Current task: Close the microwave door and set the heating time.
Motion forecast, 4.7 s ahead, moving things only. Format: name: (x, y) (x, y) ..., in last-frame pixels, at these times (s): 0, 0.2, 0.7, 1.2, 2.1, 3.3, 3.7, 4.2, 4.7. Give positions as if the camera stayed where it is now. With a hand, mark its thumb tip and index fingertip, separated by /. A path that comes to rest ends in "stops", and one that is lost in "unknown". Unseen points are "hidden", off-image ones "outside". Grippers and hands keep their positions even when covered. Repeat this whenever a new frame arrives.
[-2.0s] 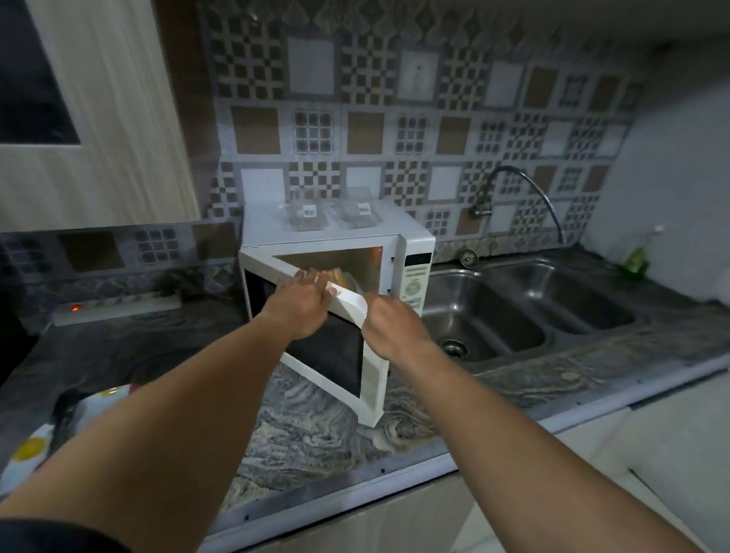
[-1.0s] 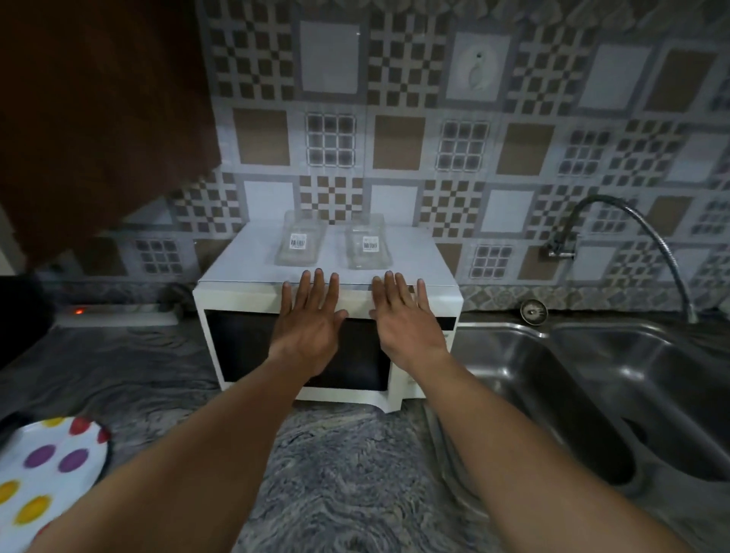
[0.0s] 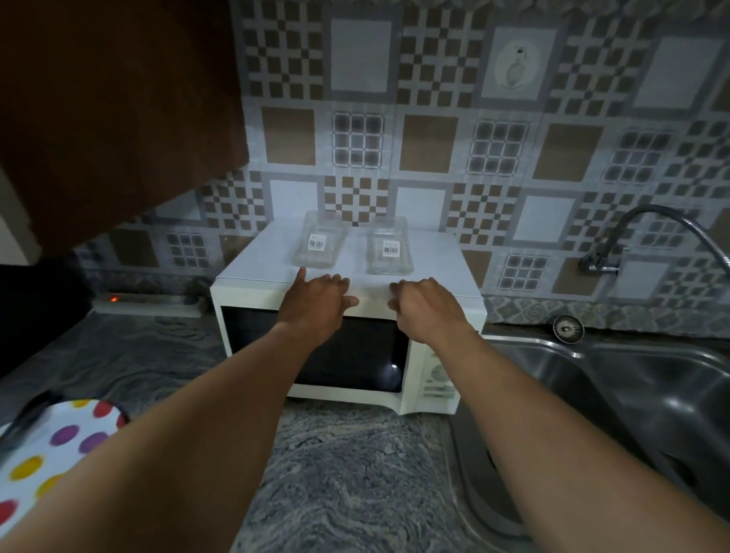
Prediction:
left hand: (351, 294)/(346, 277) (352, 303)/(346, 270) (381, 418)/(371, 376) (394, 455)/(380, 421) (396, 453)/(379, 419) (387, 452)/(380, 418) (389, 455)/(382, 420) stops
right hand: (402, 300)/(402, 299) (397, 312)/(398, 280) (433, 390)/(464, 341) (444, 396)/(458, 380) (446, 381)/(461, 384) (420, 467)/(434, 435) (419, 468)/(429, 435) stops

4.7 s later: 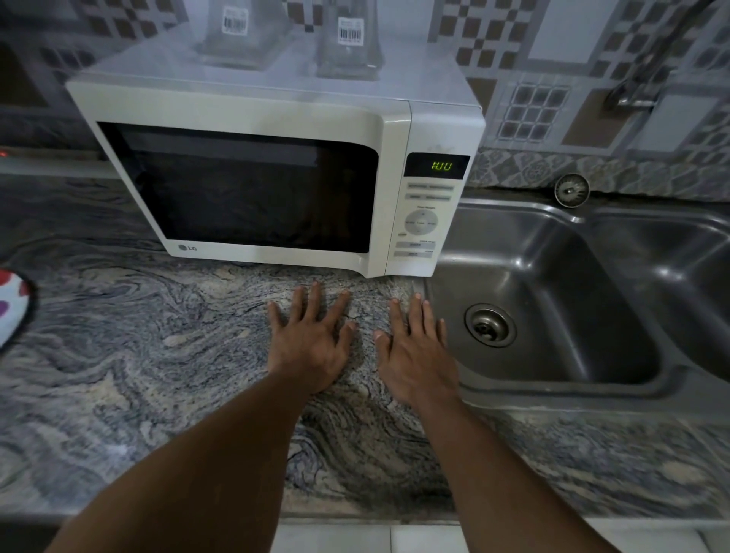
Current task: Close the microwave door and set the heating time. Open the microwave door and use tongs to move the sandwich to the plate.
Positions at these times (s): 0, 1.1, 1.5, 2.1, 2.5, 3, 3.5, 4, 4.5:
left hand: (352, 319)/(344, 284) (353, 320)/(345, 284) (353, 320)/(344, 284) (358, 315)/(351, 279) (360, 313)/(351, 277) (368, 272)/(356, 245) (383, 166)/(385, 196) (380, 162)/(384, 200) (382, 181)/(381, 223)
right hand: (378, 329)/(398, 294) (381, 328)/(398, 295) (382, 327)/(396, 294) (412, 255)/(429, 249) (412, 255)/(428, 250) (429, 221)/(449, 192) (433, 125)/(442, 93) (441, 123)/(434, 91) (449, 140)/(435, 98)

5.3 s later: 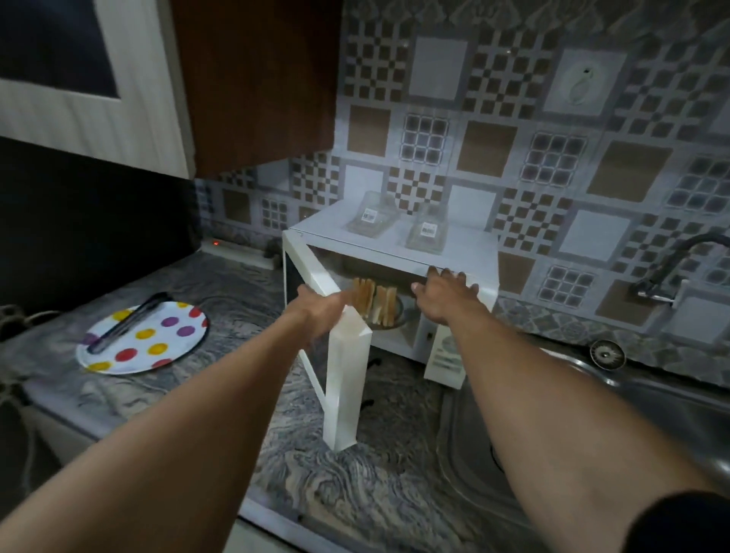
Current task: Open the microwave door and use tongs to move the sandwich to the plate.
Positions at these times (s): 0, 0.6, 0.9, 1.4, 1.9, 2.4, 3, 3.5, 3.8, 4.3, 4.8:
white microwave door: (319, 331) (263, 337) (249, 338) (227, 331) (214, 312) stops
polka dot plate: (144, 336) (144, 336) (144, 336) (144, 336) (144, 336) (144, 336) (130, 332) (150, 342) (154, 346) (138, 332) (80, 329)
left hand: (357, 296)/(321, 299) (288, 268)/(276, 261) (272, 260)/(269, 239) (264, 254)/(264, 236) (213, 230)/(217, 238) (116, 243)/(131, 239) (96, 297)/(105, 292) (108, 321)/(109, 317) (110, 325)/(115, 322) (91, 312)/(108, 299) (24, 309)/(51, 291)
right hand: (416, 283)/(433, 271) (350, 263)/(364, 238) (327, 254)/(342, 232) (318, 253)/(337, 231) (257, 224)/(282, 221) (156, 218)/(185, 227) (148, 308)/(179, 298) (178, 333)/(198, 332) (181, 340)/(200, 335) (156, 327)/(177, 316) (100, 329)/(118, 315)

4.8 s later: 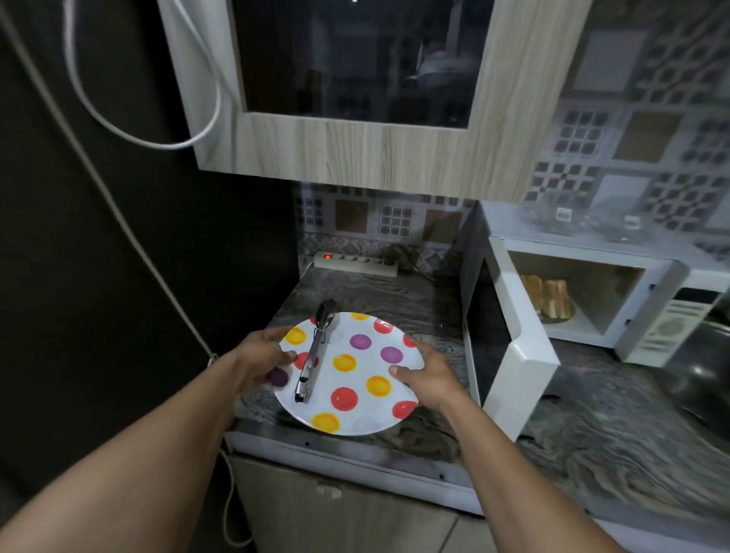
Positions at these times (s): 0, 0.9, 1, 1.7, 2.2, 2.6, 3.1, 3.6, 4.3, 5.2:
polka dot plate: (346, 372) outside outside outside (674, 438) (605, 412) (578, 404) (576, 405) (581, 404) (584, 405)
metal tongs: (315, 350) (315, 350) (315, 350) (315, 350) (315, 350) (315, 350) (315, 350) (315, 350) (315, 350) (541, 369)
left hand: (292, 360)/(301, 336) outside outside (687, 491)/(689, 447) (594, 406)/(602, 389) (550, 389)/(546, 367) (529, 379)/(522, 366) (535, 379)/(529, 369) (528, 372)/(518, 364) (594, 356)/(589, 360)
right hand: (390, 369)/(395, 351) outside outside outside outside (642, 417)/(641, 394) (616, 405)/(614, 385) (606, 402)/(612, 388) (572, 385)/(568, 382) (602, 383)/(601, 386)

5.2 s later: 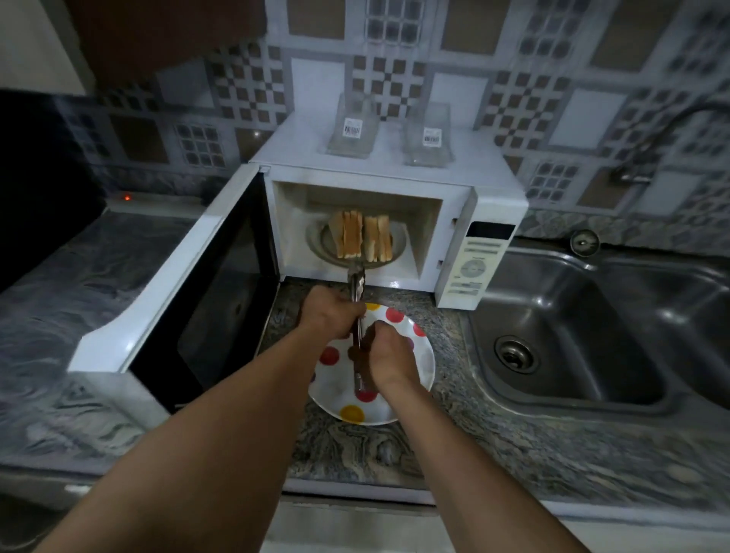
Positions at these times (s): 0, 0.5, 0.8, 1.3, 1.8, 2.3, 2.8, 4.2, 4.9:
metal tongs: (358, 319) (386, 279) (389, 266) (396, 254) (395, 276) (393, 263) (387, 258) (388, 253) (398, 260)
left hand: (365, 311)/(359, 315) (395, 263)/(388, 262) (399, 258)/(397, 263) (403, 252)/(401, 254) (334, 311)/(345, 305) (316, 338)/(306, 317) (314, 333)/(306, 322) (319, 332)/(307, 315) (322, 334)/(305, 315)
right hand: (368, 342)/(365, 346) (380, 319)/(393, 311) (391, 311)/(401, 311) (386, 296)/(392, 304) (393, 303)/(407, 305) (389, 277)/(405, 288) (383, 273)/(398, 281) (389, 268)/(399, 277) (398, 276)/(408, 283)

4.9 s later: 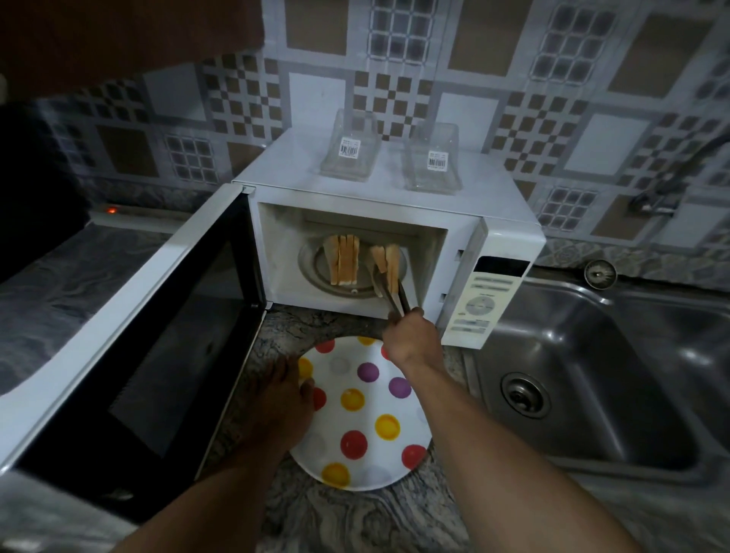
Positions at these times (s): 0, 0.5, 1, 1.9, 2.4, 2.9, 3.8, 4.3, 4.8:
metal tongs: (395, 296) (398, 342) (397, 412) (395, 424) (385, 334) (358, 284) (350, 277) (353, 283) (355, 326)
triangular sandwich: (387, 266) (395, 310) (392, 376) (393, 402) (381, 404) (381, 404) (381, 404) (381, 404) hidden
triangular sandwich: (343, 259) (343, 259) (343, 259) (343, 259) (343, 259) (343, 259) (344, 257) (348, 261) (350, 295)
left hand: (306, 377)/(290, 353) (300, 407)/(281, 372) (304, 409)/(282, 377) (307, 409)/(284, 378) (308, 386)/(293, 362) (305, 371)/(302, 345) (304, 371)/(300, 342) (304, 372)/(298, 342) (300, 401)/(284, 366)
right hand: (395, 314)/(406, 321) (406, 370)/(423, 373) (404, 451)/(424, 455) (407, 456)/(440, 456) (385, 357)/(410, 364) (348, 304)/(369, 308) (351, 296)/(359, 298) (356, 305)/(366, 305) (354, 344)/(369, 352)

